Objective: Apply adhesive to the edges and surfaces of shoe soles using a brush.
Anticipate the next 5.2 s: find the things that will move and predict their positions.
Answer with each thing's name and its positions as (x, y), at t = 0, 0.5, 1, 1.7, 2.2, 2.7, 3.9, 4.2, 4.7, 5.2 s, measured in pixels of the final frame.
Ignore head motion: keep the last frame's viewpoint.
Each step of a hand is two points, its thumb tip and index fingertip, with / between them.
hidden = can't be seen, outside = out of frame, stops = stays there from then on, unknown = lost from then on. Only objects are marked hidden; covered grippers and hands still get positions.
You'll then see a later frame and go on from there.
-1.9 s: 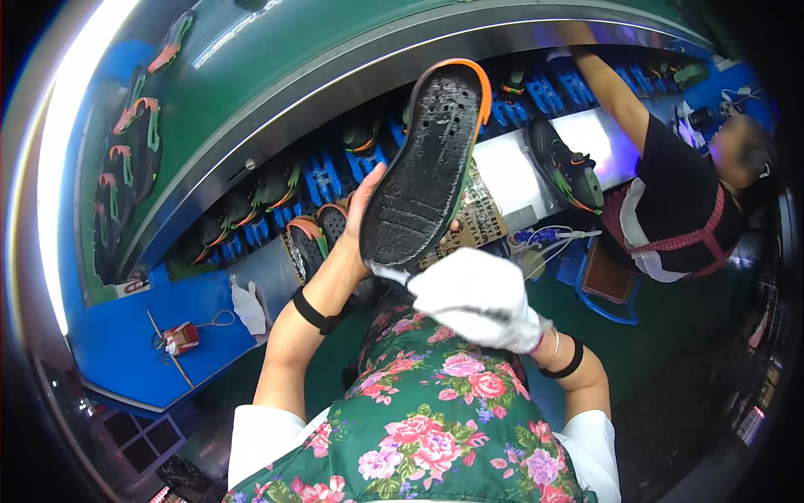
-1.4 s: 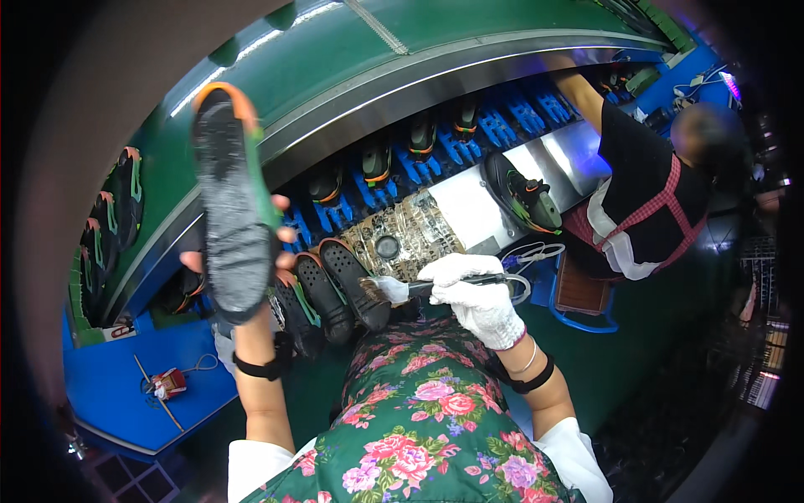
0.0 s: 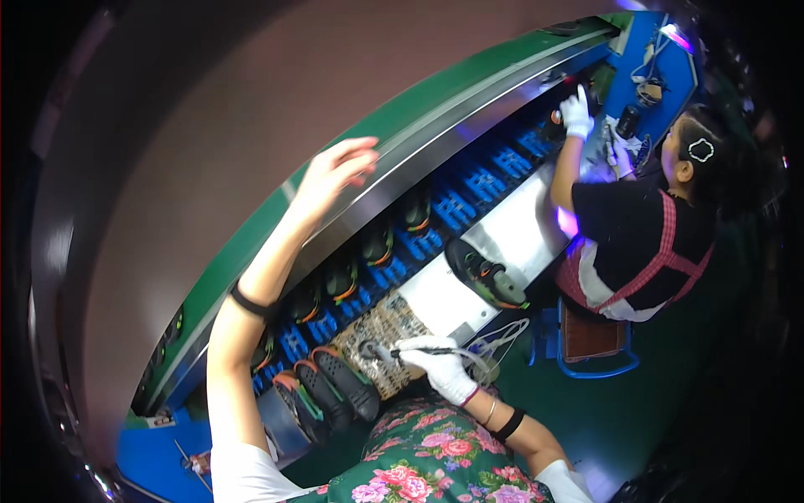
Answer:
glue brush: (404, 353) (429, 321) (428, 318) (399, 338) (346, 377) (323, 355) (308, 365) (313, 368) (315, 404) (327, 398)
black sole with orange heel: hidden (466, 36) (410, 96) (273, 368) (363, 403) (345, 376) (336, 363) (333, 361) (306, 356) (297, 346)
left hand: (365, 158)/(371, 144) (471, 63)/(459, 30) (378, 113)/(385, 98) (192, 336)/(198, 324) (308, 382)/(372, 377) (299, 378)/(341, 351) (302, 372)/(350, 347) (301, 375)/(356, 352) (271, 362)/(346, 357) (261, 359)/(329, 347)
right hand: (405, 358)/(401, 349) (423, 324)/(420, 318) (422, 321)/(417, 317) (418, 356)/(397, 344) (355, 389)/(349, 372) (344, 376)/(328, 369) (337, 412)/(312, 398) (338, 407)/(317, 398) (342, 420)/(322, 406) (352, 424)/(333, 420)

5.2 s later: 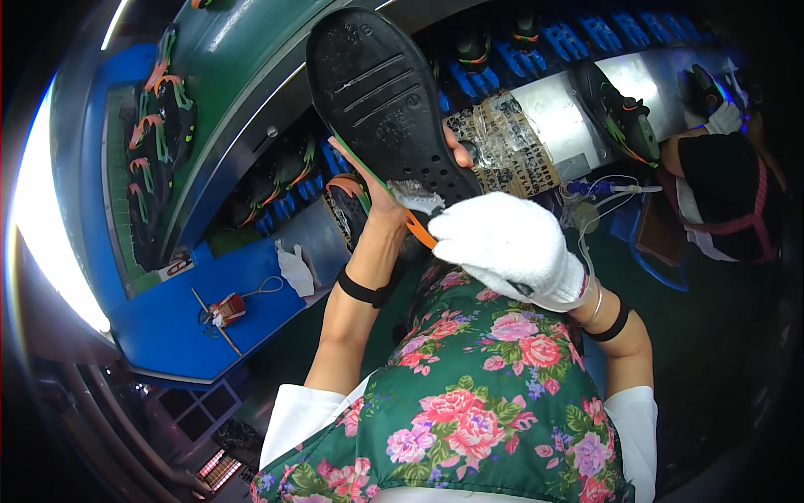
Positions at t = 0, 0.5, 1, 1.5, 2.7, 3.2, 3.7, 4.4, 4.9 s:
glue brush: (435, 209) (452, 215) (453, 227) (456, 231) (459, 241) (461, 234) (521, 189) (523, 170) (489, 110)
black sole with orange heel: (389, 128) (375, 123) (380, 116) (385, 107) (443, 124) (487, 134) (472, 146) (479, 140) (496, 152)
left hand: (330, 148)/(437, 135) (322, 151)/(433, 133) (326, 137)/(439, 131) (314, 134)/(443, 121) (354, 97)/(482, 106) (417, 95)/(496, 125) (435, 124)/(484, 136) (414, 162)/(478, 140) (440, 177)/(499, 165)
right hand: (463, 254)/(443, 245) (475, 254)/(467, 244) (480, 259)/(474, 250) (482, 266)/(470, 259) (486, 279)/(475, 273) (488, 278)/(479, 270) (525, 207)/(524, 199) (537, 200)/(539, 197) (513, 192)/(491, 174)

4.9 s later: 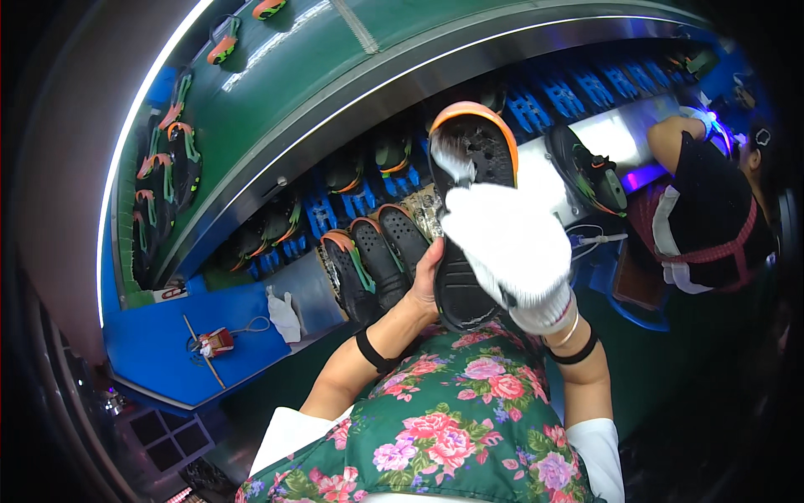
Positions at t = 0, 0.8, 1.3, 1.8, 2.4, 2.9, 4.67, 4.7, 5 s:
glue brush: (462, 179) (449, 210) (437, 232) (452, 236) (451, 253) (443, 276) (485, 232) (478, 233) (467, 250)
black sole with orange heel: (472, 214) (431, 178) (432, 160) (414, 166) (455, 179) (486, 187) (251, 135) (246, 131) (244, 120)
left hand: (424, 234)/(475, 225) (387, 196)/(447, 176) (378, 172)/(466, 147) (368, 166)/(453, 139) (378, 170)/(472, 159) (423, 173)/(466, 181) (214, 163)/(271, 107) (215, 154)/(264, 105) (209, 160)/(239, 119)
right hand: (480, 244)/(461, 228) (472, 249)/(462, 237) (453, 268)/(443, 264) (465, 284)/(457, 275) (466, 292)/(461, 288) (467, 316)/(450, 307) (499, 245)/(497, 232) (492, 246)/(490, 232) (475, 255)/(472, 245)

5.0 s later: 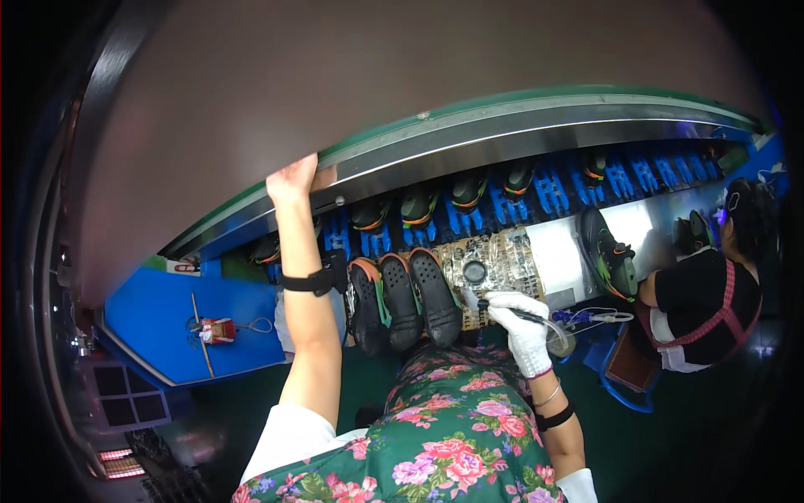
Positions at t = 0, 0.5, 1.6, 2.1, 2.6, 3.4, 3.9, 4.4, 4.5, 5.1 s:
glue brush: (492, 307) (530, 296) (562, 280) (565, 278) (520, 271) (516, 223) (491, 246) (508, 245) (489, 265) (493, 284)
black sole with orange heel: hidden hidden (700, 90) (471, 162) (473, 313) (500, 276) (490, 271) (479, 259) (480, 253) (481, 234)
left hand: (273, 152)/(313, 124) (569, 112)/(582, 123) (683, 97)/(683, 87) (383, 104)/(384, 87) (434, 240)/(482, 253) (444, 254)/(511, 249) (446, 249)/(505, 251) (436, 244)/(485, 246) (438, 241)/(503, 247) (423, 215)/(512, 230)
right hand: (498, 313)/(498, 303) (532, 301)/(531, 293) (554, 276)/(553, 267) (560, 282)/(562, 271) (522, 287)/(526, 269) (510, 276)/(502, 246) (512, 289)/(505, 266) (511, 296)/(502, 277) (505, 307)/(496, 289) (497, 326)/(493, 311)

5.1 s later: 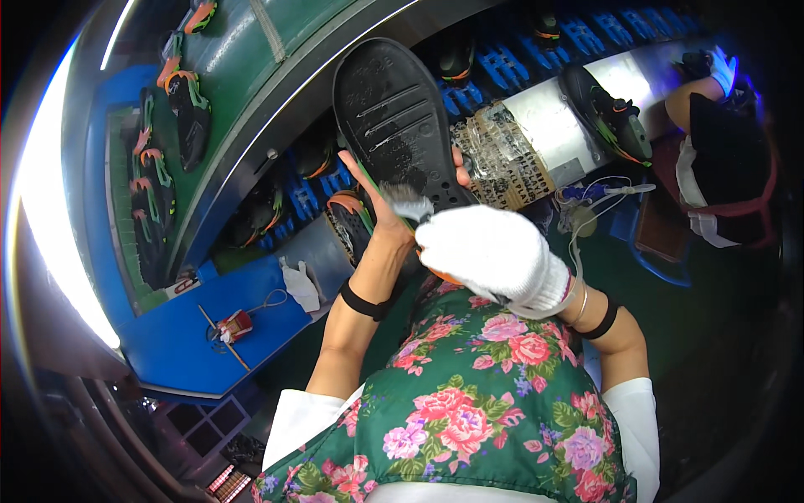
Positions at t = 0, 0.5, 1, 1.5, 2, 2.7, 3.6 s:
glue brush: (425, 215) (440, 215) (438, 230) (448, 232) (460, 225) (471, 229) (485, 226)
black sole with orange heel: (402, 151) (379, 146) (362, 131) (360, 123) (380, 114) (395, 115) (419, 112)
left hand: (329, 160)/(438, 132) (303, 156)/(412, 110) (280, 163)/(388, 96) (270, 163)/(388, 93) (290, 145)/(401, 82) (298, 134)/(432, 78) (308, 106)/(457, 71)
right hand: (449, 262)/(431, 252) (464, 258)/(452, 247) (470, 259)/(459, 251) (472, 264)/(462, 255) (478, 262)/(474, 253) (493, 263)/(487, 255) (501, 255)/(502, 247)

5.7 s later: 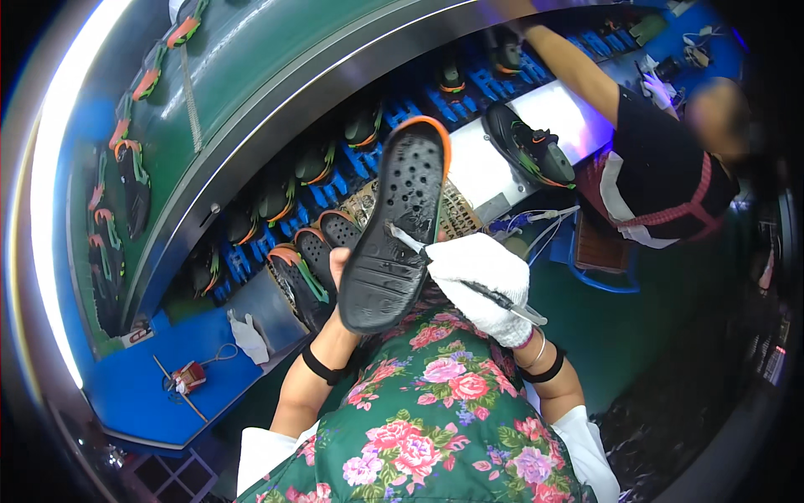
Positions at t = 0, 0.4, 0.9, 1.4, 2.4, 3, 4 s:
glue brush: (430, 255) (439, 210) (435, 202) (410, 213) (427, 242) (428, 253) (444, 260)
black sole with orange heel: (396, 226) (418, 216) (412, 222) (401, 192) (402, 148) (393, 162) (455, 163)
left hand: (338, 232)/(398, 215) (369, 220)/(430, 211) (362, 230)/(423, 220) (354, 205)/(424, 188) (341, 169)/(438, 135) (332, 169)/(430, 135) (398, 158)/(449, 153)
right hand: (443, 277)/(437, 267) (457, 252)/(445, 236) (447, 247)/(436, 231) (426, 261)/(413, 248) (446, 274)/(441, 276) (446, 287)/(439, 282) (459, 284)/(463, 284)

